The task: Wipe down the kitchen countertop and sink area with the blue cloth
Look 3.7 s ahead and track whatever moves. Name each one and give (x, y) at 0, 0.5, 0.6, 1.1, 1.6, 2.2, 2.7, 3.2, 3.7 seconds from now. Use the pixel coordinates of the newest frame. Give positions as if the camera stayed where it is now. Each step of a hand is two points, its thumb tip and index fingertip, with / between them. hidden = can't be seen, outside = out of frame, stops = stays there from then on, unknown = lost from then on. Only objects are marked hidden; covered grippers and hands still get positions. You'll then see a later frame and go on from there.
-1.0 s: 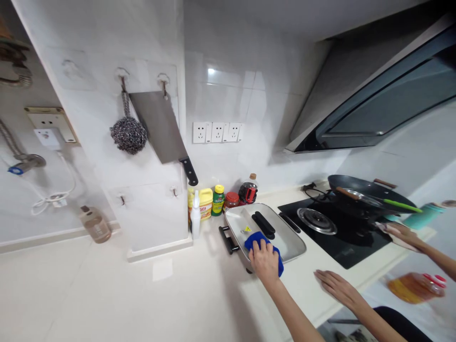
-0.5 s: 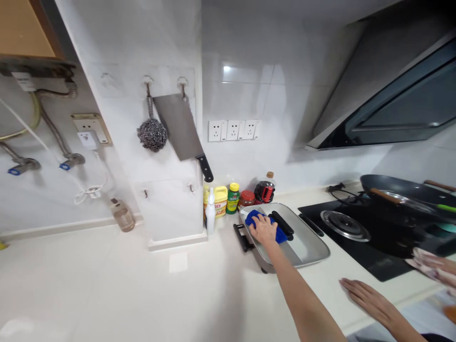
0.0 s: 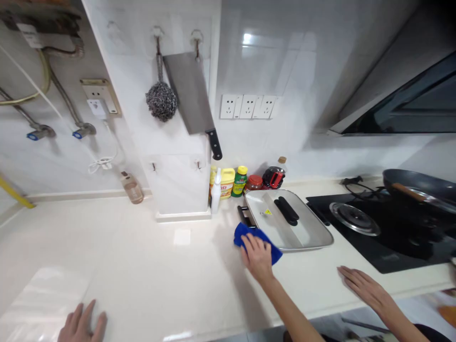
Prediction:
blue cloth: (256, 243) (236, 280) (225, 282) (150, 322) outside outside outside outside hidden
left hand: (101, 324)/(96, 297) (96, 324)/(90, 311) (96, 325)/(91, 312) outside unknown
right hand: (243, 251)/(241, 239) (222, 285)/(223, 268) (211, 288)/(213, 270) outside/(137, 315) outside outside outside outside unknown

